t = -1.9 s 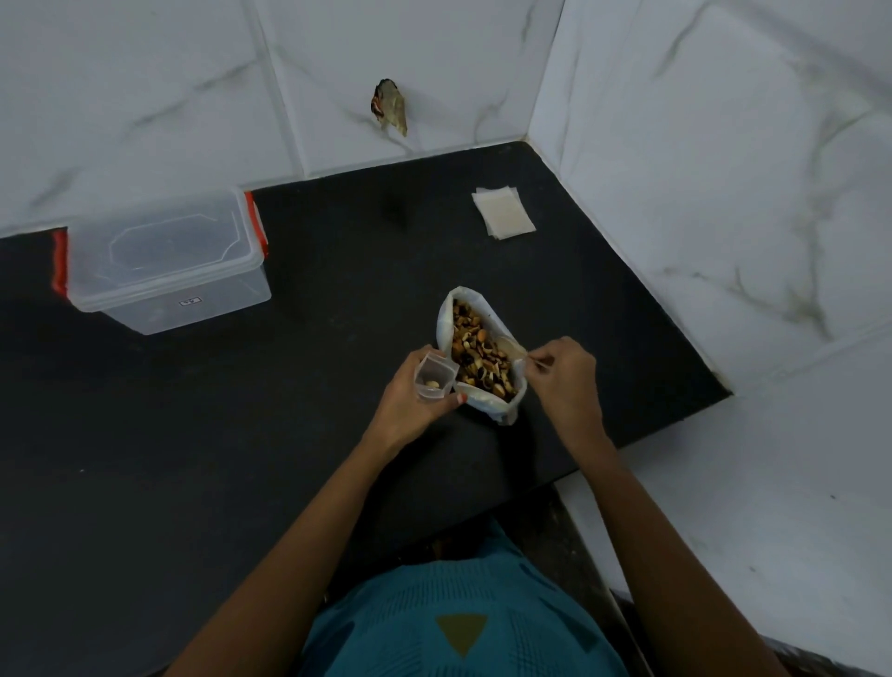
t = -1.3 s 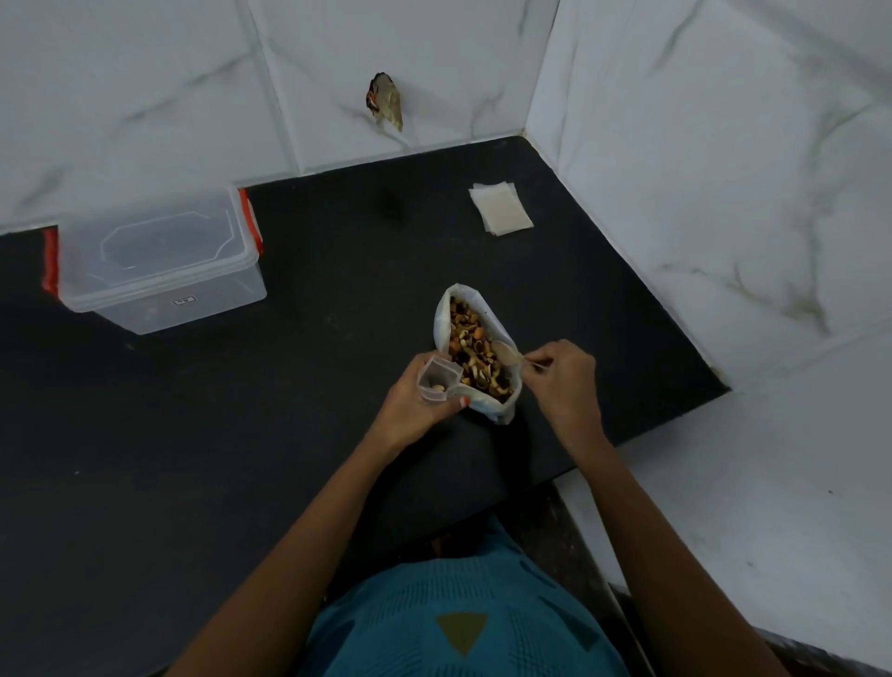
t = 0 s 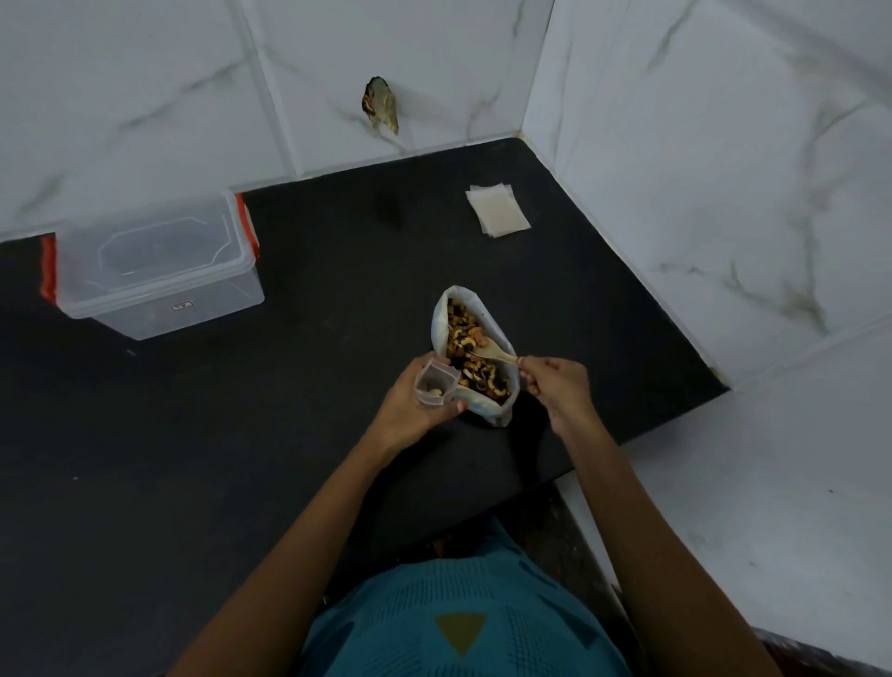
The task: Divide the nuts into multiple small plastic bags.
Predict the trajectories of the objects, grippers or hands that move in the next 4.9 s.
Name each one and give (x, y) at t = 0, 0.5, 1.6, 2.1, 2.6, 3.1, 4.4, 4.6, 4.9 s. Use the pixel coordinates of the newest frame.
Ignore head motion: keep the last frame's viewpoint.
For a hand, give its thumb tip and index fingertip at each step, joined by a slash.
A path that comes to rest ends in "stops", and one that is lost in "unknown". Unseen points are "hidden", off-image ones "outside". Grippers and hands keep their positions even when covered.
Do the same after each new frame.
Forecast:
small clear zip bag: (436, 384) (437, 382) (430, 354) (418, 356) (417, 364) (424, 358) stops
small wooden spoon: (507, 357) (498, 352) (447, 363) (458, 349) (495, 343) (494, 341) (498, 344) stops
left hand: (465, 402)/(451, 356) (466, 401)/(452, 358) (466, 366)/(445, 325) (455, 370)/(429, 328) (448, 375)/(428, 330) (451, 373)/(439, 336) (455, 372)/(444, 337) (456, 373)/(444, 337) (454, 375)/(433, 330)
right hand: (517, 364)/(517, 368) (507, 359)/(508, 364) (444, 359)/(445, 366) (466, 357)/(468, 354) (499, 344)/(499, 344) (496, 341)/(495, 344) (506, 347)/(506, 346) (509, 349)/(508, 348) (518, 347)/(516, 347)

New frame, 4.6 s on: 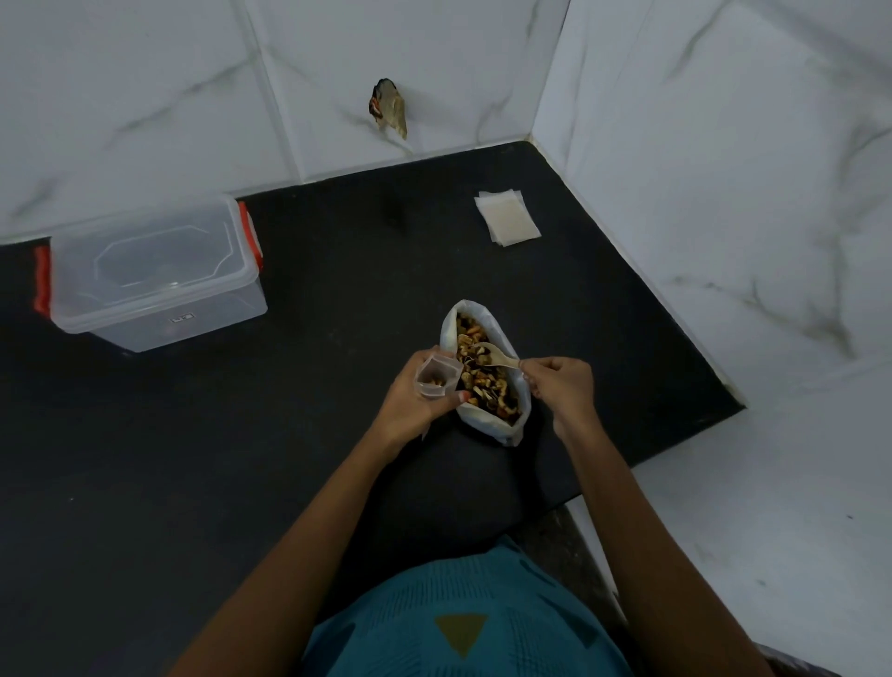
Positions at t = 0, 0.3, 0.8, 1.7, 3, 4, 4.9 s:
small clear zip bag: (438, 375) (434, 376) (438, 372) (442, 386) (431, 383) (428, 375) (414, 375)
small wooden spoon: (511, 363) (518, 362) (509, 372) (484, 425) (509, 397) (492, 440) (492, 440)
left hand: (466, 392)/(454, 355) (464, 394)/(442, 346) (468, 387)/(445, 343) (486, 402)/(452, 358) (467, 399)/(440, 356) (407, 345)/(420, 332) (398, 343)/(404, 335)
right hand: (521, 367)/(520, 366) (531, 365)/(529, 366) (523, 366)/(518, 369) (484, 398)/(488, 402) (511, 380)/(511, 373) (452, 361)/(461, 345) (423, 344)/(424, 317)

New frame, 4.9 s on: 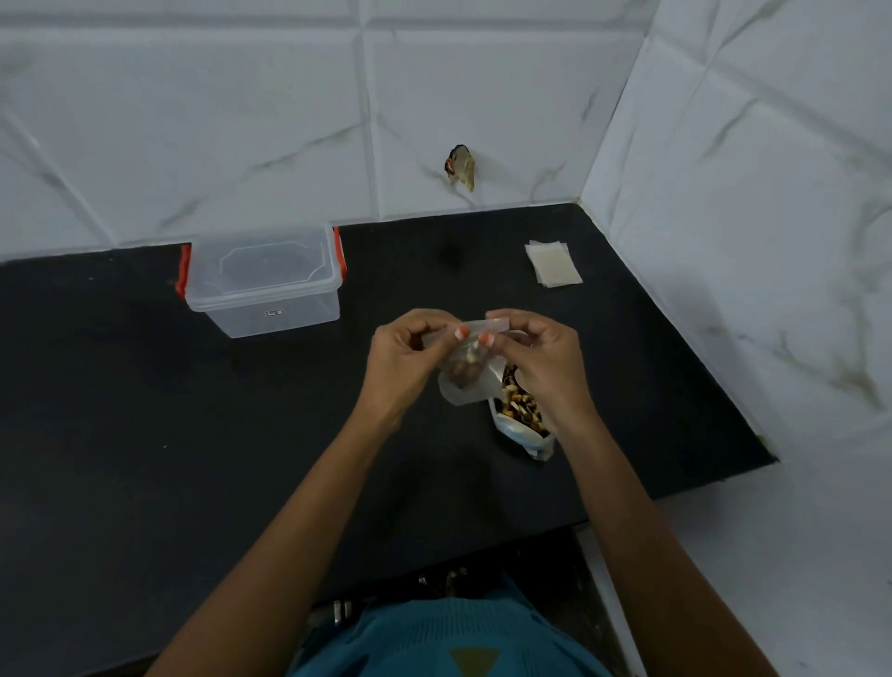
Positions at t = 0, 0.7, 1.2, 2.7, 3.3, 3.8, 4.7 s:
small clear zip bag: (470, 362) (453, 352) (464, 351) (472, 343) (467, 339) (460, 331) (461, 327)
left hand: (461, 333)/(466, 326) (455, 322)/(459, 309) (454, 326)/(460, 315) (455, 314)/(461, 299) (446, 308)/(453, 298) (450, 307)/(460, 297) (468, 302)/(470, 287)
right hand: (479, 338)/(483, 316) (477, 325)/(469, 319) (488, 321)/(476, 321) (473, 311)/(468, 302) (478, 315)/(477, 305) (483, 312)/(481, 300) (495, 310)/(489, 298)

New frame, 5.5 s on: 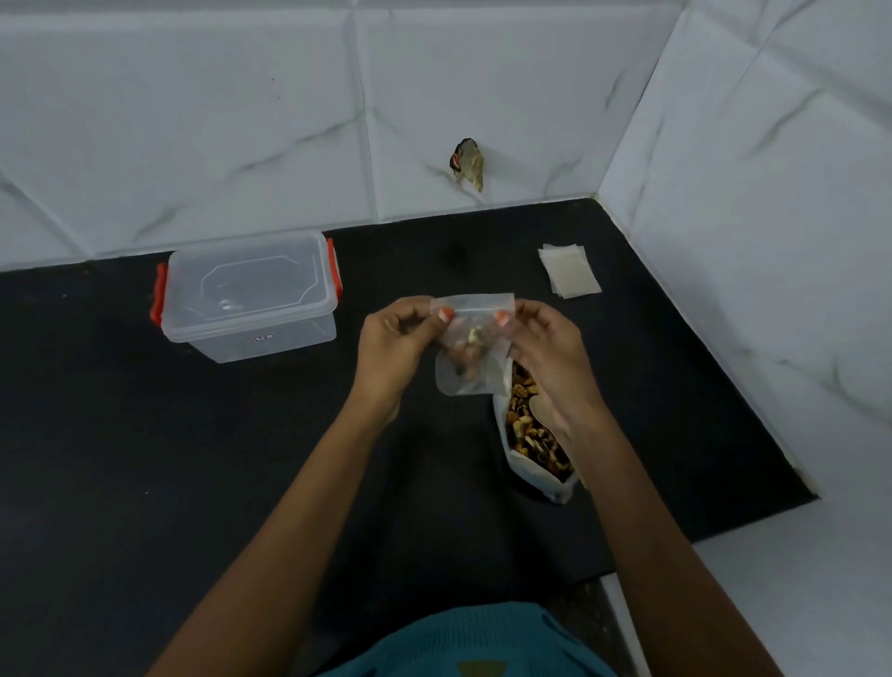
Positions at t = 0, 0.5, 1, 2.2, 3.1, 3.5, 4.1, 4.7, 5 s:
small clear zip bag: (471, 343) (449, 314) (419, 293) stops
small clear zip bag: hidden hidden hidden (563, 270) (568, 271) (576, 263) (534, 313) (464, 439) (453, 439)
left hand: (444, 316)/(452, 306) (426, 289)/(433, 279) (394, 275)/(371, 259) (536, 260)/(530, 257) (549, 250)/(548, 253) (555, 239)/(555, 245) (531, 284)/(532, 287) (457, 395)/(451, 363) (463, 421)/(465, 432)
right hand: (492, 320)/(494, 310) (458, 291)/(466, 282) (429, 273)/(433, 263) (577, 262)/(577, 254) (580, 258)/(584, 254) (591, 249)/(591, 244) (563, 284)/(560, 279) (486, 417)/(483, 412) (458, 433)/(463, 436)

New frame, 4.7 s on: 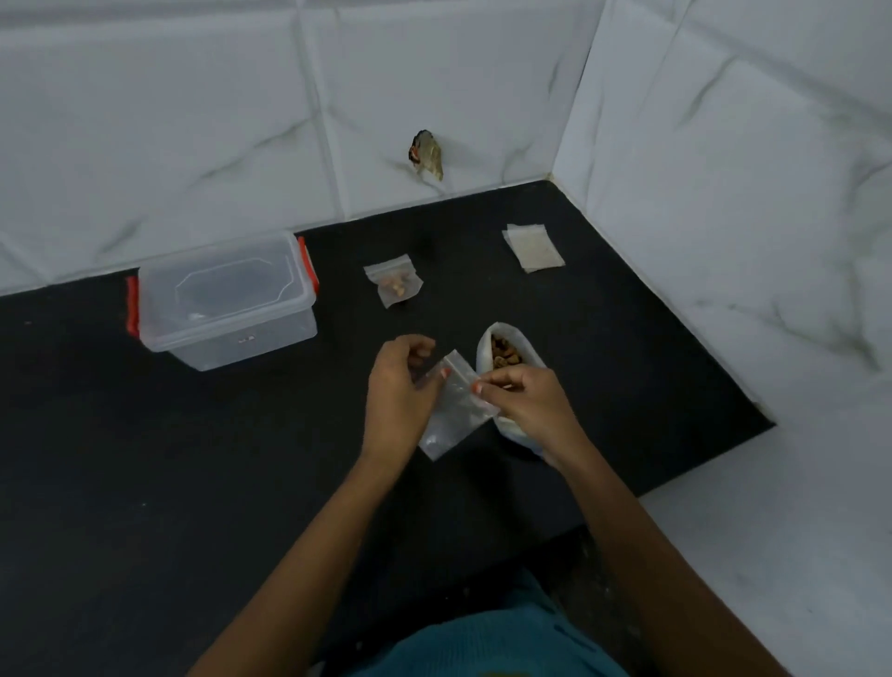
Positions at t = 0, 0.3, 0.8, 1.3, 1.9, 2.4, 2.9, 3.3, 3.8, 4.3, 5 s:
small clear zip bag: (454, 406) (444, 405) (447, 404) (456, 414) (454, 399) (482, 394) (469, 396) (477, 393) (467, 397) (474, 401) (474, 410)
small wooden spoon: (550, 411) (550, 411) (550, 411) (550, 411) (550, 411) hidden hidden hidden (541, 397) (545, 398) (560, 378)
left hand: (443, 366)/(434, 337) (451, 387)/(454, 398) (443, 396)/(440, 384) (441, 406)/(436, 395) (437, 390)/(443, 374) (512, 424)/(490, 358) (490, 411)/(485, 364) (513, 407)/(486, 356) (498, 410)/(483, 374) (499, 412)/(482, 378) (498, 423)/(481, 385)
right hand: (472, 384)/(469, 380) (448, 400)/(453, 402) (450, 395)/(449, 393) (482, 384)/(478, 384) (473, 387)/(469, 370) (499, 372)/(495, 364) (484, 389)/(485, 372) (487, 403)/(494, 362) (545, 396)/(544, 382) (563, 410)/(565, 402) (577, 377)/(570, 365)

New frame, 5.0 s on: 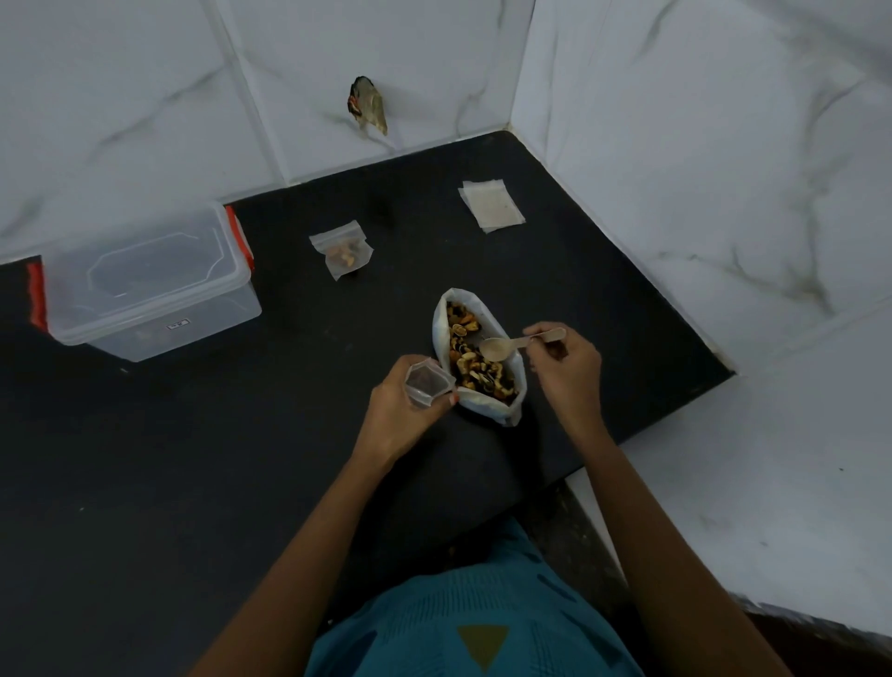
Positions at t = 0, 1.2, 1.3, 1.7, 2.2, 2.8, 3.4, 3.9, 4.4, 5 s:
small clear zip bag: (428, 382) (440, 384) (441, 384) (438, 384) (428, 361) (427, 356) (429, 371) (438, 384) (440, 382) (435, 366)
small wooden spoon: (521, 342) (508, 360) (510, 361) (520, 357) (514, 334) (458, 355) (541, 348) (535, 373) (528, 364) (523, 337)
left hand: (454, 394)/(435, 356) (467, 400)/(457, 367) (467, 400)/(458, 367) (465, 404)/(449, 359) (463, 381)/(432, 331) (464, 365)/(431, 325) (462, 382)/(431, 341) (469, 397)/(443, 353) (473, 395)/(447, 353) (468, 383)/(438, 335)
right hand: (533, 341)/(525, 329) (522, 348)/(515, 354) (524, 350)/(518, 354) (541, 348)/(533, 351) (536, 322)/(527, 326) (456, 353)/(457, 336) (552, 342)/(548, 331) (537, 367)/(533, 357) (544, 353)/(537, 360) (545, 325)/(536, 329)

